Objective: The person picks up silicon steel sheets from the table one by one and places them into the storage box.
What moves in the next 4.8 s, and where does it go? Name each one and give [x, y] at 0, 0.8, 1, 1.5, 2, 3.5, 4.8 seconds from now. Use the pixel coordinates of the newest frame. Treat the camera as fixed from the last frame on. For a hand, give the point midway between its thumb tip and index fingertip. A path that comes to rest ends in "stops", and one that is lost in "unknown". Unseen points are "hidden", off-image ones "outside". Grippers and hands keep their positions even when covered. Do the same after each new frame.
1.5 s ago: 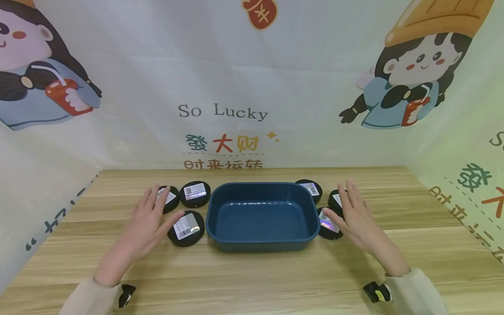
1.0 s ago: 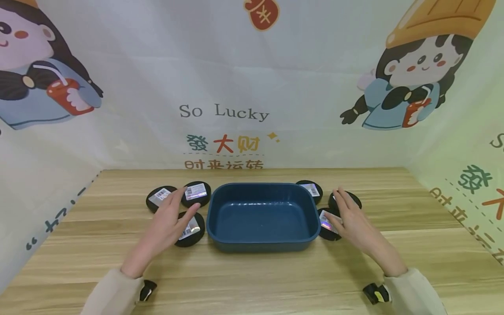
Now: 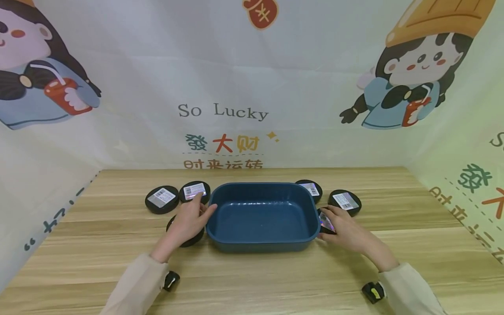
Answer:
black round silicon steel sheet with label: [328, 223] [327, 222] [327, 222] [326, 221] [327, 221] [332, 219] [316, 198]
right hand: [309, 218] [311, 218] [311, 218] [310, 218] [313, 218] [321, 216] [303, 195]

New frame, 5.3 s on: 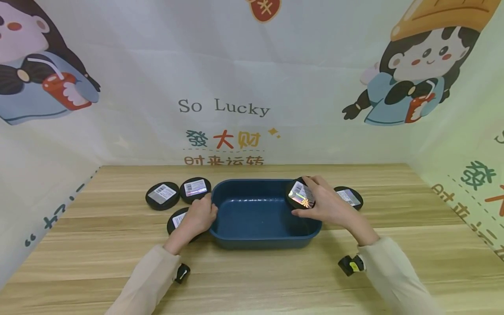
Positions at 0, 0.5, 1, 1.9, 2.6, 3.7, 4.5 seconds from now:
black round silicon steel sheet with label: [301, 194] [288, 202] [285, 207] [282, 209] [280, 210] [280, 210] [284, 212]
right hand: [289, 191] [278, 197] [275, 202] [273, 205] [271, 207] [272, 207] [281, 190]

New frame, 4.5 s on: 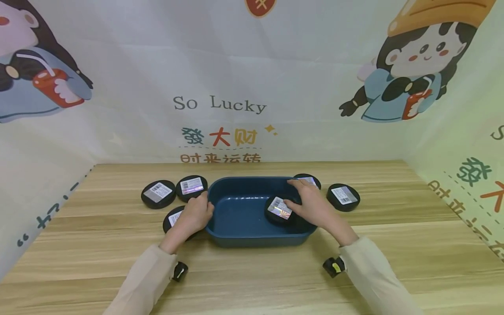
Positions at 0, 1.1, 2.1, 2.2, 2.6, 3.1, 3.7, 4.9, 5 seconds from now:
right hand: [278, 188] [320, 184] [325, 190] [325, 190] [326, 193] [327, 196] stops

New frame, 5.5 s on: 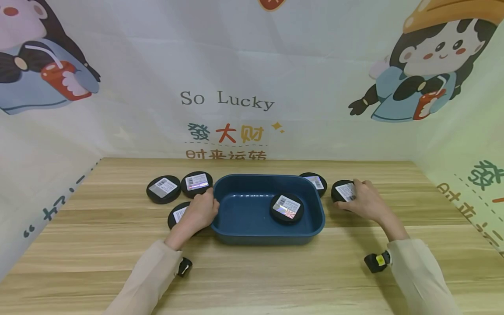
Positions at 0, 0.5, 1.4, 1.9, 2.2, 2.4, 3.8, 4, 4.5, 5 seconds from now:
black round silicon steel sheet with label: [345, 192] [334, 189] [315, 188] [301, 191] [295, 194] [292, 196] [284, 202] stops
right hand: [332, 190] [323, 187] [303, 186] [291, 189] [285, 190] [283, 191] [275, 199] stops

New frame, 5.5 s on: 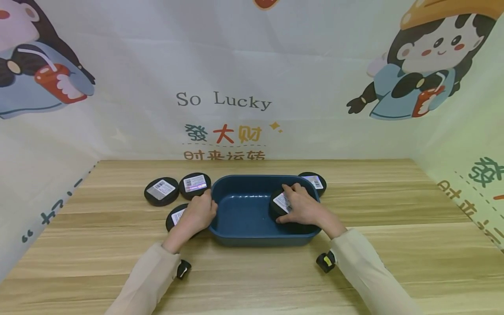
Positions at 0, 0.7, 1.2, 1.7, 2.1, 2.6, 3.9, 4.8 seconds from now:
right hand: [272, 199] [271, 195] [280, 184] [295, 176] [305, 174] stops

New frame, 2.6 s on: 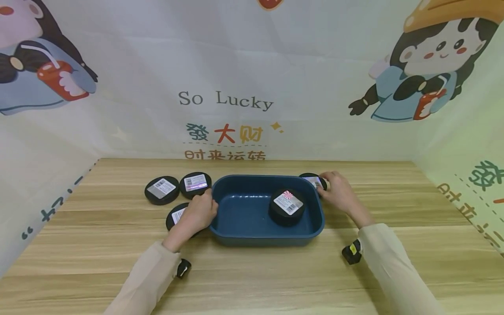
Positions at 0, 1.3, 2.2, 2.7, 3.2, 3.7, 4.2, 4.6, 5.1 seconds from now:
black round silicon steel sheet with label: [313, 182] [313, 182] [312, 182] [315, 185] [316, 187] [321, 189] [324, 183] [327, 178] [325, 175]
right hand: [309, 180] [302, 179] [305, 179] [306, 182] [307, 188] [312, 190] [314, 182] [317, 178] [316, 174]

